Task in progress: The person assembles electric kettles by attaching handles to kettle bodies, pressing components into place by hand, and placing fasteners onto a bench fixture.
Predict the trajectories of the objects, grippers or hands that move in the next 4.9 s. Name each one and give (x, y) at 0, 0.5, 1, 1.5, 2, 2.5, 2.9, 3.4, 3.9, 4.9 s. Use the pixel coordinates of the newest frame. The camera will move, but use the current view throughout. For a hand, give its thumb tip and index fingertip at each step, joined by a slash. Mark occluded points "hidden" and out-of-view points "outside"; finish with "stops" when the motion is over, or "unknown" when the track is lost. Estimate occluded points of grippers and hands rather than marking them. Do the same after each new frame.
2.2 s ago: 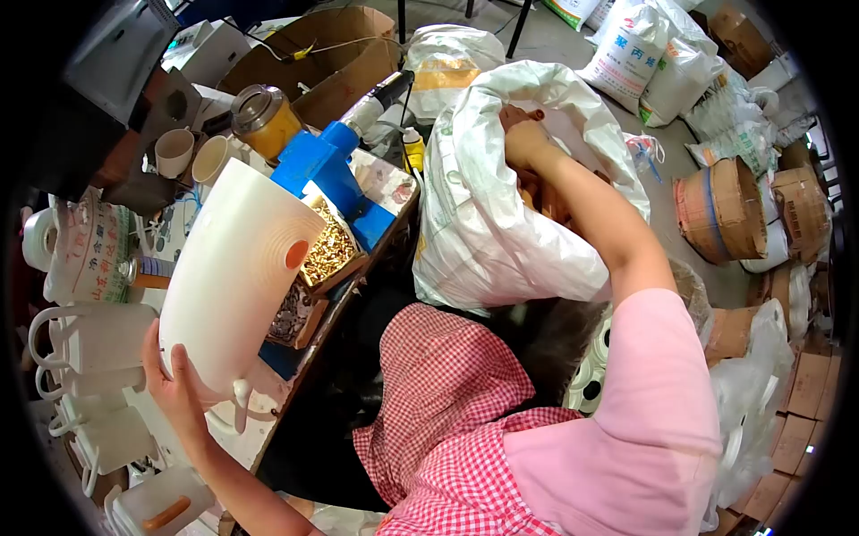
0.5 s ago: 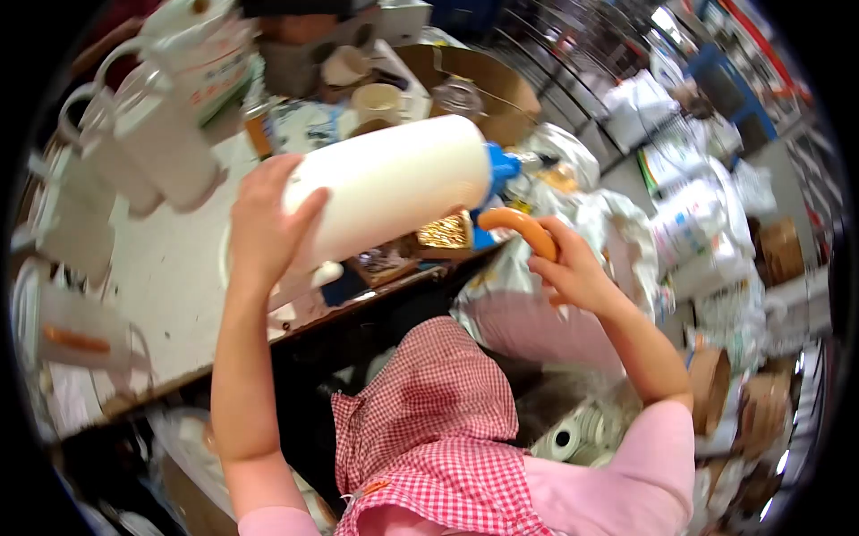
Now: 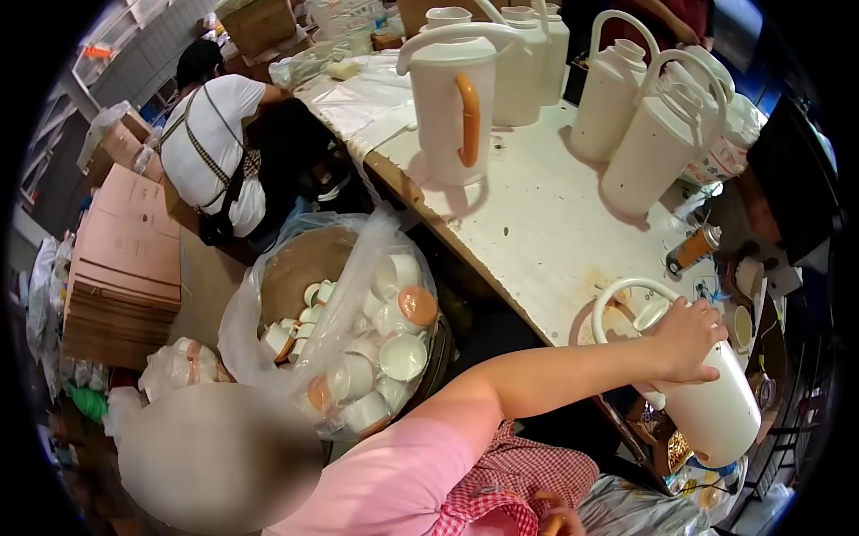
white plastic kettle body: (705, 389) (706, 390) (693, 381) (686, 380) (703, 380) (705, 377) (702, 385) (716, 403) (644, 314) (567, 346)
curved orange handle: (548, 507) (581, 490) (734, 390) (731, 382) (742, 351) (738, 345) (740, 343) (761, 361) (692, 227) (581, 257)
left hand: (708, 376)/(714, 333) (711, 373)/(717, 333) (719, 352)/(717, 325) (711, 357)/(708, 329) (707, 362)/(717, 328) (711, 359)/(723, 326) (708, 368)/(724, 335) (754, 360)/(750, 340) (683, 222)/(665, 216) (553, 262)/(541, 239)
right hand: (554, 514)/(556, 496) (573, 501)/(573, 483) (734, 335)/(727, 349) (732, 334)/(725, 349) (721, 339)/(733, 343) (715, 344)/(733, 349) (727, 344)/(743, 336) (748, 427)/(746, 418) (693, 452)/(692, 448) (681, 439)/(682, 439)

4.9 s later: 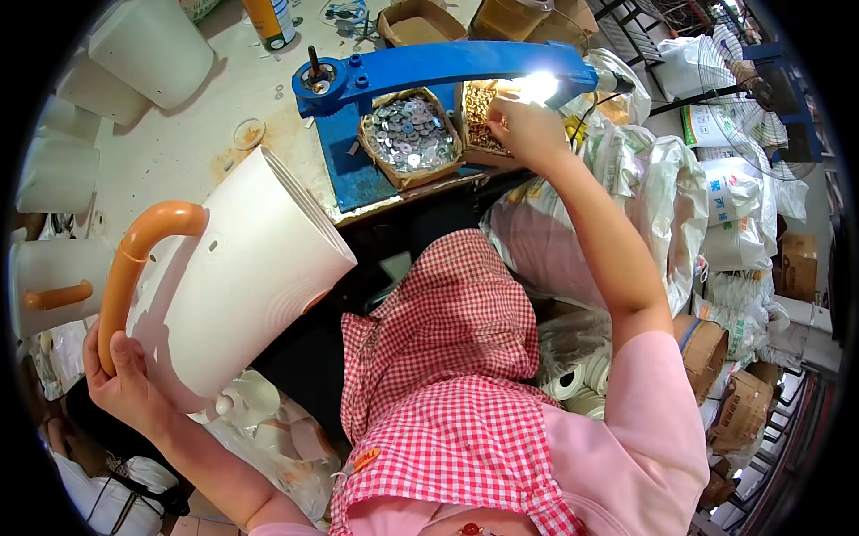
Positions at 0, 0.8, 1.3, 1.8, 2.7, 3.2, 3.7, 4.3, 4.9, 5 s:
white plastic kettle body: (235, 281) (227, 280) (230, 277) (232, 280) (226, 278) (228, 274) (224, 273) (209, 263) (256, 80) (257, 78)
curved orange handle: (129, 257) (142, 271) (144, 267) (140, 261) (130, 266) (129, 266) (136, 270) (121, 264) (177, 54) (177, 54)
small metal washer: hidden hidden hidden hidden hidden (406, 139) (318, 30) (299, 45) hidden hidden
left hand: (113, 326)/(106, 314) (128, 326)/(116, 319) (127, 328)/(115, 319) (119, 319)/(108, 308) (118, 322)/(113, 316) (117, 331)/(107, 321) (121, 329)/(113, 322) (107, 327)/(101, 321) (145, 102)/(113, 106) (145, 104)/(115, 109)
right hand: (494, 122)/(497, 119) (320, 45)/(315, 37) (311, 40)/(306, 33) (315, 33)/(317, 33) (382, 92)/(386, 93) (412, 145)/(414, 139) (344, 33)/(333, 19) (342, 58)/(354, 42) (376, 38)/(356, 33) (371, 38)/(352, 34)

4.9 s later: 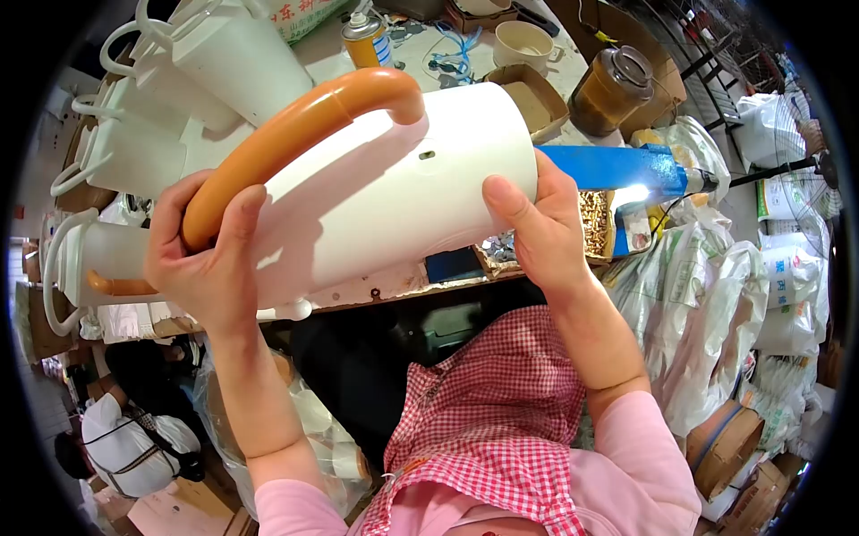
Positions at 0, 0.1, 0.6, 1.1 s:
white plastic kettle body: (376, 194) (376, 190) (388, 213) (418, 231)
curved orange handle: (285, 134) (284, 131) (347, 99) (374, 123)
left hand: (253, 184)/(214, 176) (252, 183)/(216, 176) (369, 113)/(324, 104) (432, 128)/(391, 134)
right hand: (497, 173)/(473, 144) (492, 172)/(469, 145) (480, 167)/(459, 151) (487, 159)/(464, 143)

